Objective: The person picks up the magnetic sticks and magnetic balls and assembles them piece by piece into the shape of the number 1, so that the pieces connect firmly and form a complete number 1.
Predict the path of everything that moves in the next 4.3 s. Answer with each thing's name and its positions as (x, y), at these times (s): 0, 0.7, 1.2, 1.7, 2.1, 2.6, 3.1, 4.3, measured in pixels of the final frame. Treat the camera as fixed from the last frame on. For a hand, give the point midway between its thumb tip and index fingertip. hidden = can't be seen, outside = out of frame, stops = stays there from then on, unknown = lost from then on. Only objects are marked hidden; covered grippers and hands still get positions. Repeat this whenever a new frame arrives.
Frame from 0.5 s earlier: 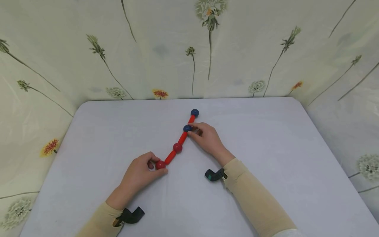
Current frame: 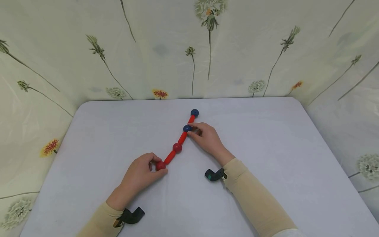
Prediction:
right hand: (196, 129) (196, 129) (196, 128) (196, 128) (197, 129) (196, 129) (196, 128) (188, 141)

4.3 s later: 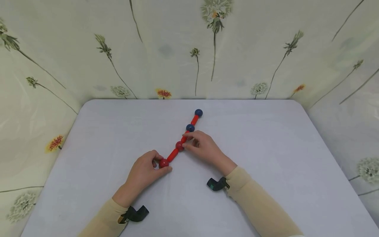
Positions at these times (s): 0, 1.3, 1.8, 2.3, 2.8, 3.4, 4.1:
red magnetic ball: (164, 163) (164, 163) (166, 164) (169, 167) (173, 169) stops
left hand: (175, 163) (175, 164) (176, 164) (179, 166) (182, 168) stops
right hand: (191, 140) (188, 145) (188, 145) (189, 145) (190, 147) (199, 134) (198, 129)

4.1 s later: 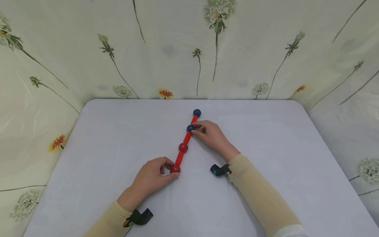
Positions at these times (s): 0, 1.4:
red magnetic ball: (175, 169) (182, 177)
left hand: (184, 169) (190, 176)

